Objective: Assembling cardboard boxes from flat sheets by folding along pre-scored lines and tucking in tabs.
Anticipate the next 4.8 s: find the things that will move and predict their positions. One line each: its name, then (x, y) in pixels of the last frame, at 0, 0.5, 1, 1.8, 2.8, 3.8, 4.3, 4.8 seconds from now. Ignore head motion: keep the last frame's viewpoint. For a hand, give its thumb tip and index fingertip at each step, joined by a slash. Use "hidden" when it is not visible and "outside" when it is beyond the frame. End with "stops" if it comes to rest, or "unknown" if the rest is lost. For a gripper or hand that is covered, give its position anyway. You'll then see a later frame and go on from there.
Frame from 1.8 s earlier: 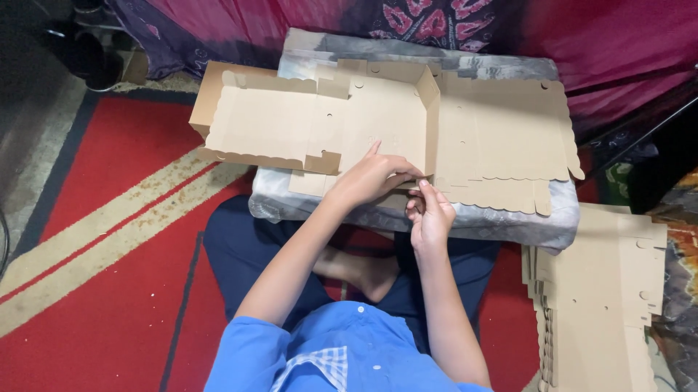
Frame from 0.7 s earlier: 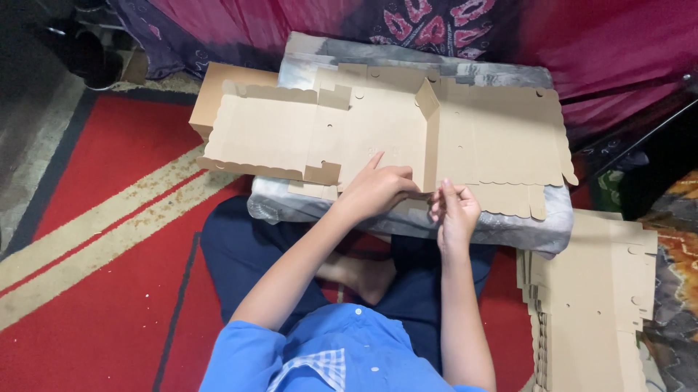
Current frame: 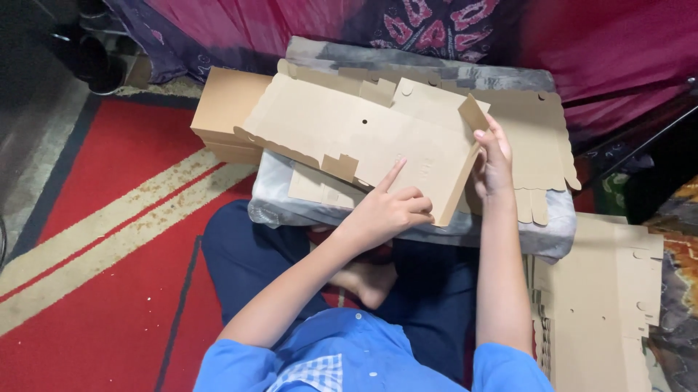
brown cardboard box with scalloped lid: (359, 136) (430, 133) (385, 143) (350, 143) (349, 136) (346, 137) (350, 138) (354, 146)
left hand: (425, 215)/(432, 215) (432, 219)/(428, 223) (339, 204)/(344, 208) (395, 241)/(392, 227) (382, 234)/(381, 228) (377, 233)/(378, 227) (379, 235)/(380, 224) (383, 244)/(387, 236)
right hand: (480, 130)/(488, 113) (533, 198)/(536, 181) (456, 206)/(456, 198) (399, 217)/(397, 218) (385, 228)/(387, 228) (391, 227)/(389, 230) (385, 228)/(387, 229) (412, 197)/(409, 194)

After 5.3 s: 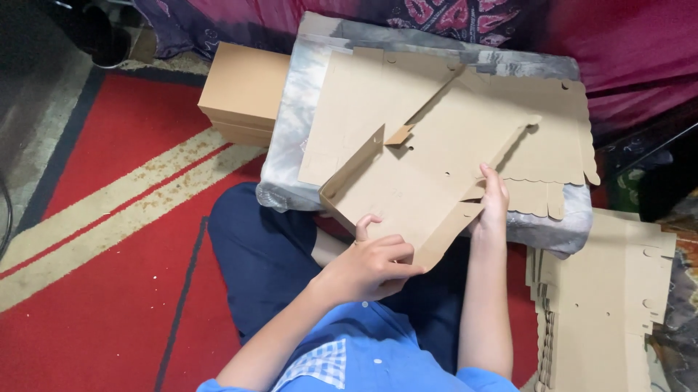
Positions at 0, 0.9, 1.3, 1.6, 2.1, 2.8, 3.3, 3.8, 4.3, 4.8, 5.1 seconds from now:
brown cardboard box with scalloped lid: (430, 167) (458, 146) (456, 147) (453, 142) (443, 138) (440, 137) (443, 136) stops
left hand: (404, 267)/(416, 270) (343, 189)/(355, 196) (377, 198)/(392, 196) (382, 198)/(398, 193) (395, 190)/(400, 186) (418, 186)/(432, 178) (432, 180)/(431, 183) stops
right hand: (486, 168)/(484, 172) (487, 185)/(492, 185) (476, 184)/(488, 181) (461, 184)/(480, 177) (456, 184)/(459, 182) (442, 183)/(448, 188) (441, 186)/(443, 190) (449, 189)/(442, 203) (442, 182)/(437, 189) (443, 184)/(442, 197) (442, 184)/(444, 200)

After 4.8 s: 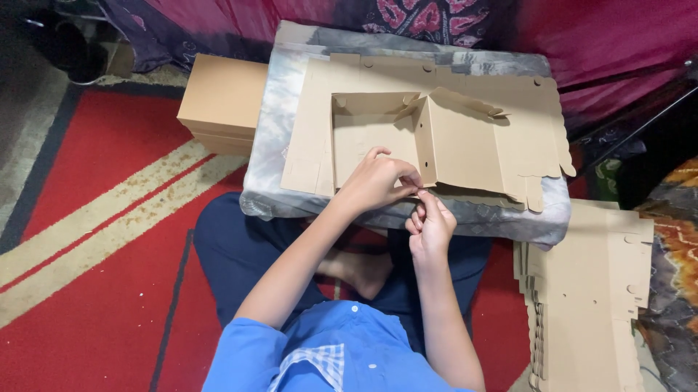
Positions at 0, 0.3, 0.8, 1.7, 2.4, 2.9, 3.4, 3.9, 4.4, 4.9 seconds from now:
brown cardboard box with scalloped lid: (424, 143) (425, 143) (426, 142) (425, 141) (424, 142) (425, 145) (428, 140) (422, 134) (455, 130) (422, 137)
left hand: (411, 192)/(413, 189) (413, 188)/(413, 187) (413, 185)/(412, 185) (415, 184)/(417, 183) (416, 188)/(417, 186) (404, 186)/(412, 192) (336, 126)/(338, 100) (351, 194)/(357, 164) (386, 207)/(386, 168) (373, 177)/(355, 123)
right hand: (424, 190)/(423, 202) (422, 190)/(425, 205) (428, 187)/(424, 197) (439, 187)/(424, 191) (428, 191)/(424, 197) (430, 184)/(428, 198) (433, 182)/(433, 193) (465, 151)/(464, 159) (509, 150)/(509, 155) (479, 112)/(479, 114)

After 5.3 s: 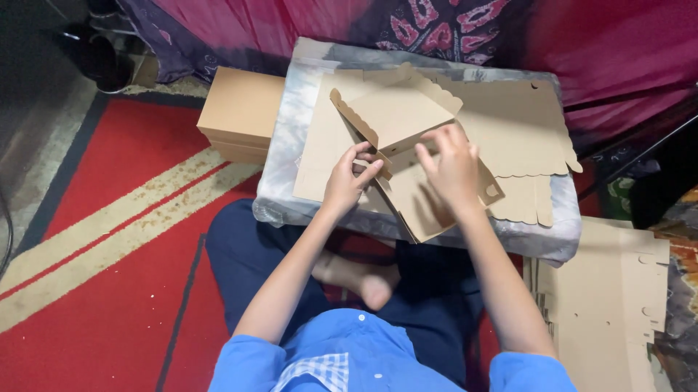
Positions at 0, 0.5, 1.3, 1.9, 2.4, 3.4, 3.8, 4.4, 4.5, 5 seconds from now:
left hand: (382, 163)/(369, 146) (378, 174)/(365, 157) (370, 175)/(361, 151) stops
right hand: (419, 148)/(425, 139) (389, 169)/(385, 168) (387, 166)/(384, 169) (387, 168)/(384, 168) (387, 165)/(383, 166) (386, 164)/(382, 167) (387, 163)/(383, 166) (383, 165)/(381, 163) (383, 161)/(379, 161) (385, 167)/(381, 163)

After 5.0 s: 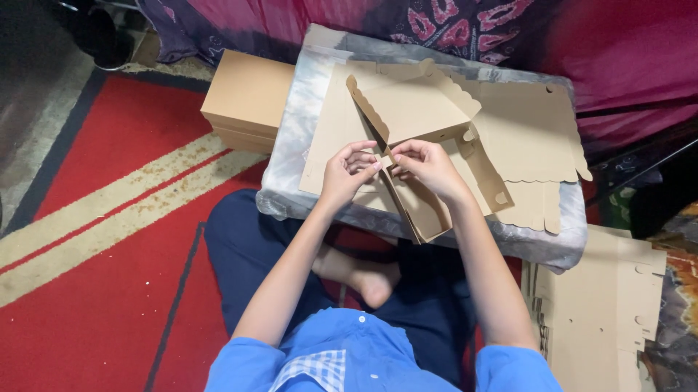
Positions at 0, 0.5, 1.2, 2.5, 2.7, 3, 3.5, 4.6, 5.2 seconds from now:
brown cardboard box with scalloped lid: (425, 138) (425, 140) (425, 140) (441, 141) (446, 132) (452, 136) (457, 141) (408, 134) (420, 136)
left hand: (381, 167)/(373, 142) (381, 170)/(375, 144) (385, 169)/(379, 145) (359, 143)/(372, 142) (331, 140)/(335, 135) (363, 160)/(346, 129) (379, 177)/(392, 165) (395, 235)/(395, 233) (339, 185)/(332, 180)
right hand: (397, 159)/(392, 155) (393, 159)/(392, 162) (390, 164)/(389, 172) (453, 196)/(436, 178) (479, 195)/(461, 176) (488, 186)/(480, 172) (410, 205)/(411, 185) (413, 223)/(434, 206) (419, 231)/(422, 215)

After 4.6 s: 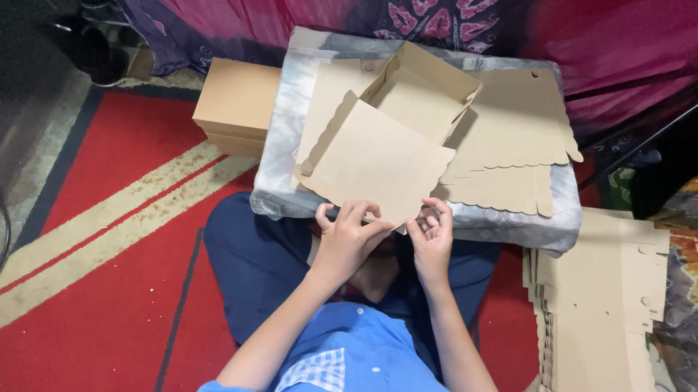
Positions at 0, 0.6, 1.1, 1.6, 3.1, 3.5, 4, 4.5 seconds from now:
brown cardboard box with scalloped lid: (395, 131) (409, 132) (410, 131) stops
left hand: (388, 231)/(387, 229) (333, 186)/(326, 181) (340, 189)/(330, 183) (335, 175)/(329, 145) (408, 222)/(407, 217) (411, 223)/(412, 213) stops
right hand: (407, 219)/(426, 200) (415, 226)/(417, 210) (411, 227)/(417, 205) (421, 227)/(422, 208) (422, 218)/(433, 207) (419, 215)/(434, 204) (421, 214)/(433, 203) (420, 216)/(419, 214)

